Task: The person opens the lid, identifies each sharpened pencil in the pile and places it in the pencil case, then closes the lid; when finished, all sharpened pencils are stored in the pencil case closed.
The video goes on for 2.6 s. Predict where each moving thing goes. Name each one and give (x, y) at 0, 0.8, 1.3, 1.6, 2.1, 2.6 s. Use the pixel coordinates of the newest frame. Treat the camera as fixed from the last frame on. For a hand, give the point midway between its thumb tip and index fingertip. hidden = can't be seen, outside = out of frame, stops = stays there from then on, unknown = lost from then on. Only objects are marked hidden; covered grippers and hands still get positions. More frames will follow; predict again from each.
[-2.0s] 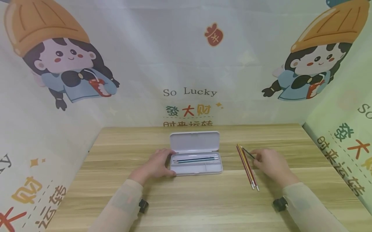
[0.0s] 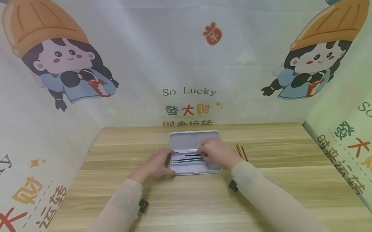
dark sharpened pencil: (200, 155) (193, 158) stops
right hand: (194, 152) (187, 153) (188, 152) (194, 143) (207, 132) (208, 138)

